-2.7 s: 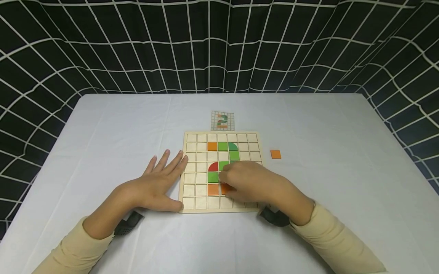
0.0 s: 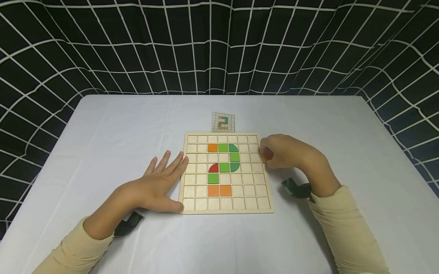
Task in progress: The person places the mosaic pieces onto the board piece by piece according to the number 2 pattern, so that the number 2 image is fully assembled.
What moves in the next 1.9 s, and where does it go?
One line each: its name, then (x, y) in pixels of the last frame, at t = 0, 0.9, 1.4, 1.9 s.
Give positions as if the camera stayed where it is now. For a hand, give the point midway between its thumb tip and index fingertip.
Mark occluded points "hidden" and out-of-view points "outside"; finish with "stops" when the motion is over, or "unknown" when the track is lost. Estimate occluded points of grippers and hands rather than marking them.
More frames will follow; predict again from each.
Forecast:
orange square mosaic tile: (268, 155) (255, 166) (247, 177) hidden
right hand: (275, 161) (260, 172) (250, 181) unknown

